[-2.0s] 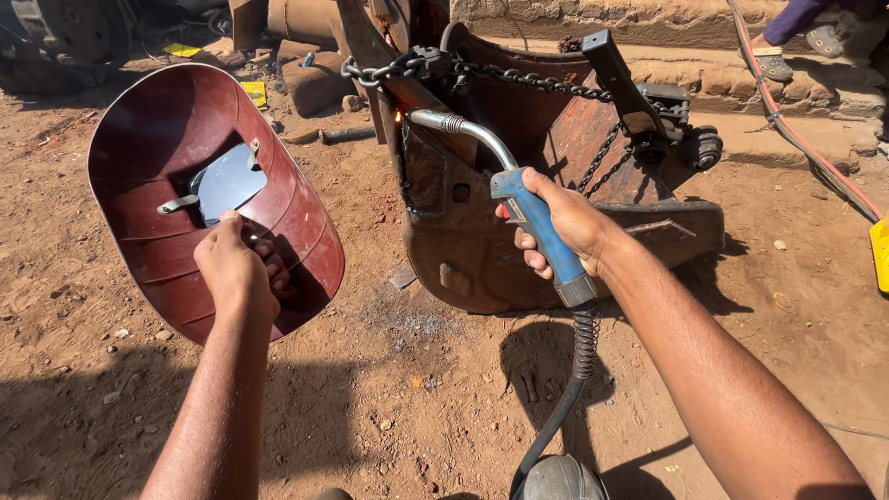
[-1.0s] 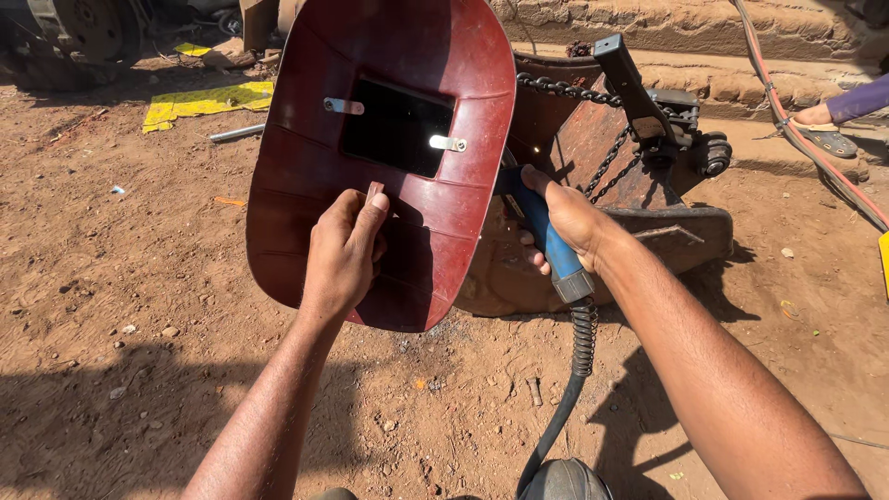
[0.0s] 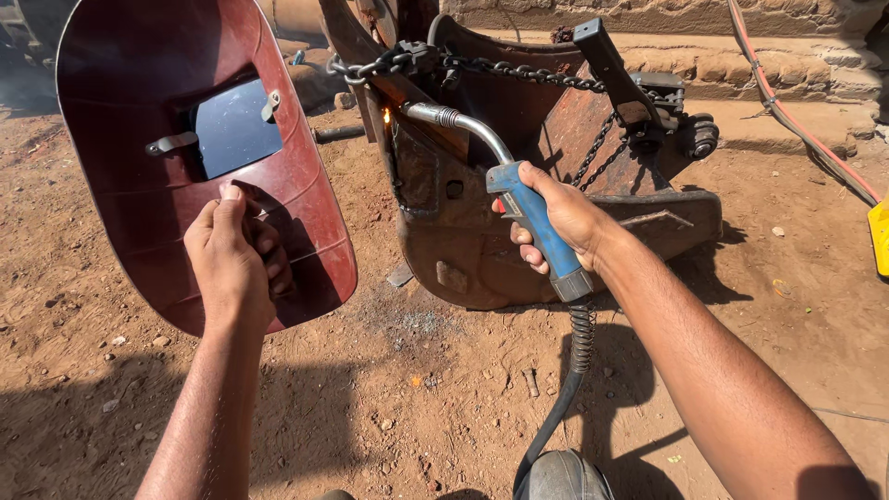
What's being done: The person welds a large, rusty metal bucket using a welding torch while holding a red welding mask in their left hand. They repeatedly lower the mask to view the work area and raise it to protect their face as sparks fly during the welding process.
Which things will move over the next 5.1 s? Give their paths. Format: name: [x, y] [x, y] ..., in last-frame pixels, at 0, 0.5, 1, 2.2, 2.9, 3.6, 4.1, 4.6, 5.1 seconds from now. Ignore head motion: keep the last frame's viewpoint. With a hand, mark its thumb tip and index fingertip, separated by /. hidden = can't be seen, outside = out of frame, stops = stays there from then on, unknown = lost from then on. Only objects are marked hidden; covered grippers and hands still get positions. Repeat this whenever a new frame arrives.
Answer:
red welding mask: [208, 164] [227, 160] [351, 163] [227, 148] [356, 167] [276, 151] [234, 155] [285, 154] [368, 171]
left hand: [234, 187]/[251, 220] [247, 187]/[267, 220] [351, 199]/[354, 235] [246, 176]/[268, 213] [360, 204]/[361, 235] [291, 182]/[307, 216] [251, 184]/[272, 218] [296, 189]/[312, 222] [367, 211]/[365, 243]
right hand: [526, 162]/[497, 210] [518, 163]/[494, 211] [506, 162]/[494, 212] [513, 160]/[489, 206] [502, 162]/[488, 215] [518, 164]/[499, 197] [516, 163]/[493, 211] [513, 165]/[496, 200] [509, 164]/[490, 213]

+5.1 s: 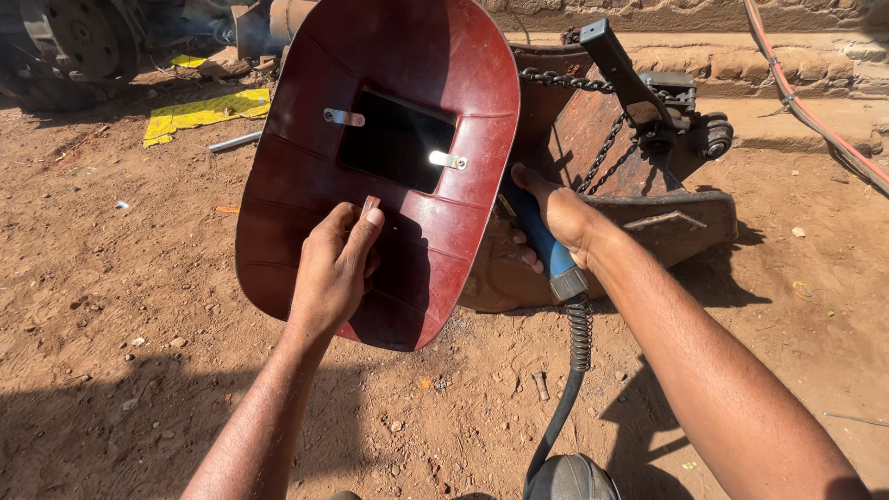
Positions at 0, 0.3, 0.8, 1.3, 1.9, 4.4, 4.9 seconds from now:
red welding mask: [378, 171] [366, 170] [208, 161] [228, 160] [370, 172] hidden [287, 368]
blue-handled welding torch: [522, 201] [521, 201] [522, 199] [517, 199] [517, 200] [482, 275] [498, 288]
left hand: [376, 210]/[374, 242] [364, 208]/[365, 239] [227, 189]/[250, 220] [245, 188]/[268, 224] [370, 212]/[368, 244] [454, 277]/[456, 275] [295, 369]/[310, 380]
right hand: [518, 163]/[498, 212] [518, 163]/[500, 217] [526, 162]/[500, 211] [520, 163]/[497, 211] [512, 160]/[498, 214] [527, 269]/[487, 274] [530, 278]/[481, 284]

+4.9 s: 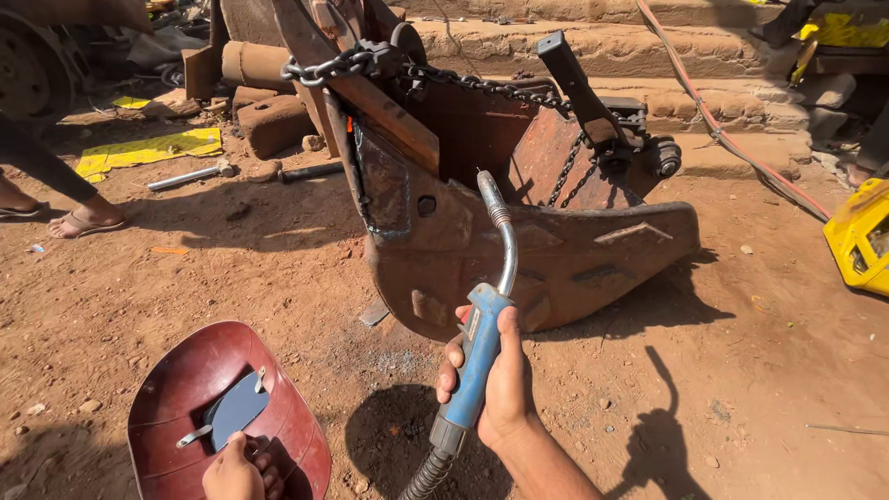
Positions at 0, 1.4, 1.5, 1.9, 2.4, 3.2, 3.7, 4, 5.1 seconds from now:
red welding mask: [231, 433] [221, 443] [226, 442] [220, 428] [200, 299] [337, 205] [336, 209] [333, 213] [165, 241]
blue-handled welding torch: [483, 322] [433, 324] [429, 319] [431, 311] [423, 296] [438, 384] [437, 386] [438, 388] [429, 294]
left hand: [240, 434]/[259, 446] [231, 443]/[249, 460] [234, 441]/[252, 459] [232, 434]/[248, 451] [226, 333]/[251, 363] [337, 259]/[346, 292] [334, 260]/[344, 294] [332, 264]/[342, 298] [187, 269]/[221, 304]
right hand: [520, 308]/[463, 319] [460, 297]/[411, 324] [453, 290]/[406, 319] [450, 283]/[408, 312] [443, 270]/[404, 300] [446, 282]/[421, 283] [443, 283]/[419, 283] [442, 282]/[416, 283] [447, 264]/[404, 296]

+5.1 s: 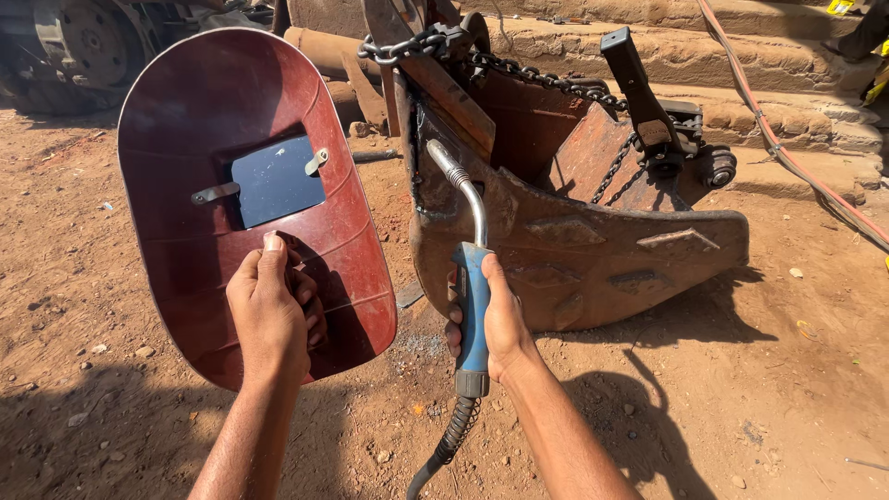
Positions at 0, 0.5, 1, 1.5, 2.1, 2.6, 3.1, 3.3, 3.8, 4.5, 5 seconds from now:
red welding mask: [257, 211] [273, 216] [279, 292] [290, 383] [282, 379] [290, 374] [291, 374] [296, 366] [301, 370] [301, 365] [302, 359]
blue-handled welding torch: [474, 282] [469, 285] [480, 291] [487, 298] [476, 311] [468, 316] [471, 314] [471, 315] [470, 333] [492, 280] [476, 262]
left hand: [272, 237]/[297, 270] [286, 243]/[307, 277] [289, 307]/[308, 334] [294, 378]/[308, 396] [289, 375]/[304, 393] [297, 370]/[313, 389] [295, 369]/[310, 390] [299, 369]/[314, 388] [303, 366]/[318, 387] stops
right hand: [494, 254]/[450, 281] [490, 258]/[449, 285] [504, 265]/[458, 292] [512, 272]/[468, 297] [497, 285]/[458, 313] [484, 290]/[456, 317] [477, 291]/[455, 320] [480, 291]/[458, 321] [474, 304]/[455, 336] [504, 256]/[475, 283] [484, 235]/[458, 264]

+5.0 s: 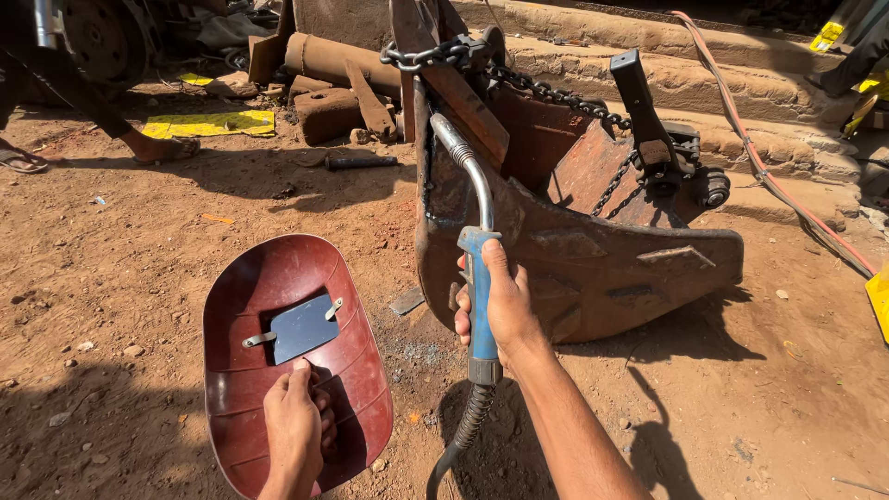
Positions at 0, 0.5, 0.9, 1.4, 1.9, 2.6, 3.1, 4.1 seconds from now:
red welding mask: [297, 360] [301, 357] [290, 362] [289, 359] [285, 340] [243, 107] [403, 89] [425, 110]
blue-handled welding torch: [482, 267] [470, 343] [482, 332] [482, 329] [503, 290] [559, 183] [561, 176] [569, 183]
left hand: [301, 361]/[316, 383] [305, 357]/[318, 379] [296, 362]/[310, 382] [295, 359]/[308, 380] [290, 344]/[305, 369] [268, 148]/[287, 190] [399, 139]/[399, 182] [419, 158]/[419, 201]
right hand: [492, 240]/[462, 268] [477, 311]/[455, 347] [498, 307]/[463, 338] [501, 303]/[463, 332] [524, 263]/[478, 289] [568, 142]/[529, 191] [564, 137]/[540, 183] [552, 121]/[529, 182]

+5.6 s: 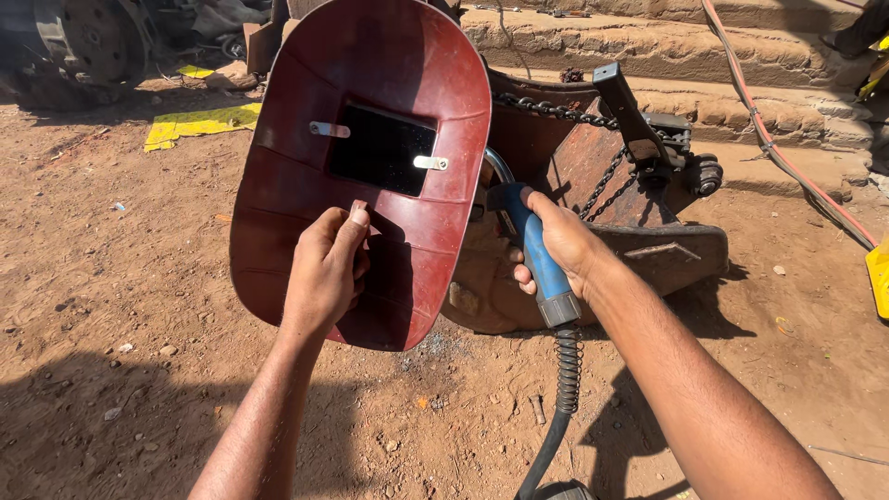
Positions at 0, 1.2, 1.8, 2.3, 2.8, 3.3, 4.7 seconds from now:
red welding mask: [361, 175] [269, 167] [272, 167] [375, 184] [383, 190] [260, 159] [358, 180]
left hand: [360, 207]/[360, 245] [285, 194]/[303, 228] [285, 190]/[303, 226] [377, 214]/[377, 249] [384, 220]/[385, 253] [276, 185]/[296, 219] [358, 207]/[366, 240]
right hand: [526, 189]/[507, 225] [542, 190]/[510, 231] [535, 185]/[503, 228] [528, 187]/[514, 225] [531, 190]/[521, 226] [547, 189]/[512, 231] [539, 194]/[521, 228]

